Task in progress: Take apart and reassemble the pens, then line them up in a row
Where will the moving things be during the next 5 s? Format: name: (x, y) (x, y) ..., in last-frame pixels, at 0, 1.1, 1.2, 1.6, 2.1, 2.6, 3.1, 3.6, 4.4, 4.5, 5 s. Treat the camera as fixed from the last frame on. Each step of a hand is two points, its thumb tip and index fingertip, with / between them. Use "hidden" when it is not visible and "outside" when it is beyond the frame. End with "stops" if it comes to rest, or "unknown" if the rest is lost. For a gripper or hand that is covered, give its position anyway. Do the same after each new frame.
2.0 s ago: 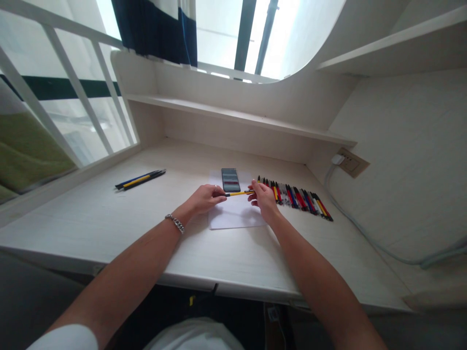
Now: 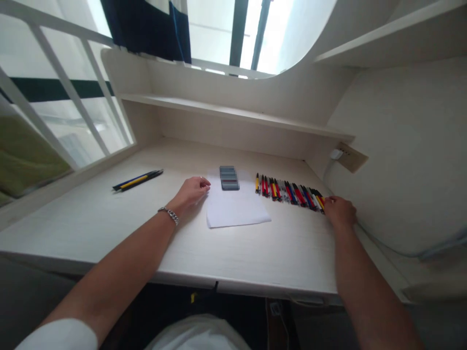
black pen (main barrel): (139, 179) (138, 190) (156, 191) (224, 193) (231, 198) stops
left hand: (209, 188)/(210, 187) (145, 187)/(142, 189) unknown

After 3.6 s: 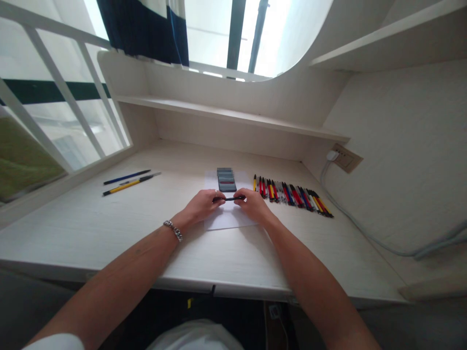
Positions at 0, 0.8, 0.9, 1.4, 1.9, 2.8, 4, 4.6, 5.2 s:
black pen (main barrel): (228, 199) (228, 199) (228, 198) (228, 199) (227, 198) (213, 193) (216, 197) (212, 194) (223, 198)
thin pen ink refill: hidden hidden hidden hidden hidden (224, 193) (224, 197) (233, 203) (233, 203)
left hand: (224, 201)/(227, 201) (225, 201)/(228, 200) (225, 201)/(228, 201) (225, 201)/(228, 201) (223, 201)/(229, 198) (210, 198)/(219, 194) (214, 200)/(222, 198) (214, 195)/(219, 193) (223, 198)/(227, 198)
right hand: (235, 201)/(232, 197) (234, 195)/(234, 198) (235, 195)/(235, 201) (233, 198)/(232, 196) (235, 195)/(234, 201) (243, 194)/(241, 192) (239, 197)/(236, 197) (246, 200)/(242, 202) (234, 195)/(230, 200)

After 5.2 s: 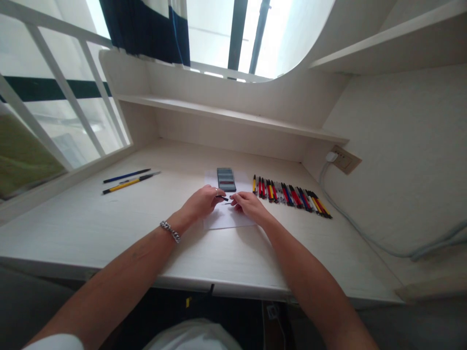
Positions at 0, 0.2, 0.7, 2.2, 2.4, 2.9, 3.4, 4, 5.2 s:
black pen (main barrel): (223, 197) (225, 200) (226, 201) (228, 213) (228, 209) (220, 193) (222, 197) (222, 200) (217, 190)
thin pen ink refill: (233, 203) (233, 203) (233, 203) (233, 203) (233, 203) (233, 203) (233, 203) (233, 203) (240, 188)
right hand: (234, 195)/(230, 200) (229, 196)/(227, 201) (226, 205)/(225, 204) (241, 212)/(240, 210) (239, 209)/(236, 209) (230, 205)/(231, 206) (238, 193)/(236, 193) (233, 198)/(230, 196) (248, 192)/(244, 192)

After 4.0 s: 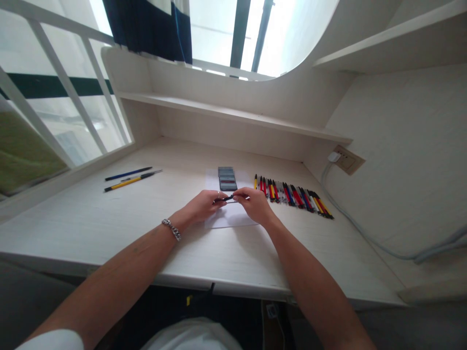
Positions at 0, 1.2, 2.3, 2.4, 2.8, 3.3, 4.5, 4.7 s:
black pen (main barrel): (223, 199) (218, 189) (222, 199) stops
thin pen ink refill: (234, 202) (242, 187) (237, 194) stops
left hand: (226, 204)/(231, 201) (219, 194)/(223, 192) (222, 203)/(229, 199) (222, 203)/(229, 199) (223, 200)/(228, 197) stops
right hand: (234, 197)/(232, 196) (249, 192)/(245, 191) (239, 196)/(235, 191) (239, 197)/(236, 191) (243, 184)/(239, 187) (240, 199)/(239, 201) (238, 197)/(235, 189) (240, 195)/(237, 191)

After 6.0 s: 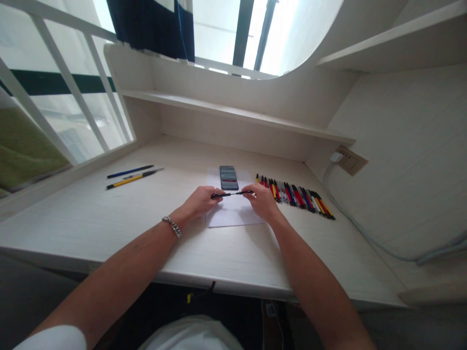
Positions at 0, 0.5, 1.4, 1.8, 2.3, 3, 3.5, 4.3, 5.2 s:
black pen (main barrel): (221, 195) (229, 197) (230, 196) (230, 197) (229, 199) (229, 200) (266, 188) (253, 191) (240, 194)
left hand: (222, 199)/(227, 196) (224, 202)/(229, 200) (225, 200)/(229, 198) (225, 201)/(229, 198) (225, 202)/(229, 199) (229, 203)/(232, 191) (222, 201)/(224, 192) (213, 203)/(221, 193) (216, 206)/(221, 195)
right hand: (245, 193)/(241, 192) (241, 197)/(236, 196) (238, 196)/(237, 195) (237, 198)/(236, 196) (237, 196)/(235, 201) (232, 204)/(227, 195) (267, 170)/(262, 189) (256, 174)/(246, 191) (229, 199)/(229, 200)

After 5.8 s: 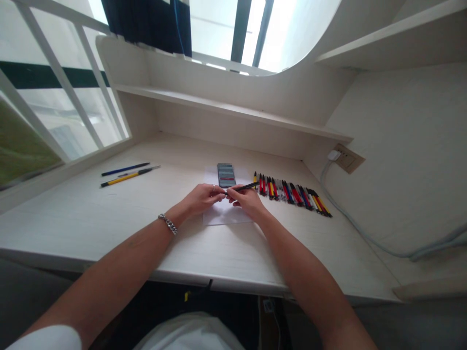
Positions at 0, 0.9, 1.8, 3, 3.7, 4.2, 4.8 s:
black pen (main barrel): (242, 188) (227, 193) (331, 200) (325, 202) stops
yellow pen with black grip: (126, 177) (126, 177) (126, 177) (126, 177) (128, 177) (183, 182) (228, 194)
left hand: (224, 196)/(226, 197) (218, 191)/(218, 189) (217, 198)/(218, 195) (175, 183)/(177, 181) (127, 179)/(127, 177) (181, 184)/(181, 186) (223, 195)/(223, 192)
right hand: (228, 187)/(229, 191) (238, 199)/(234, 201) (332, 201)/(332, 201) (328, 194)/(328, 193) (286, 189)/(284, 189) (251, 200)/(248, 204) (255, 196)/(251, 197)

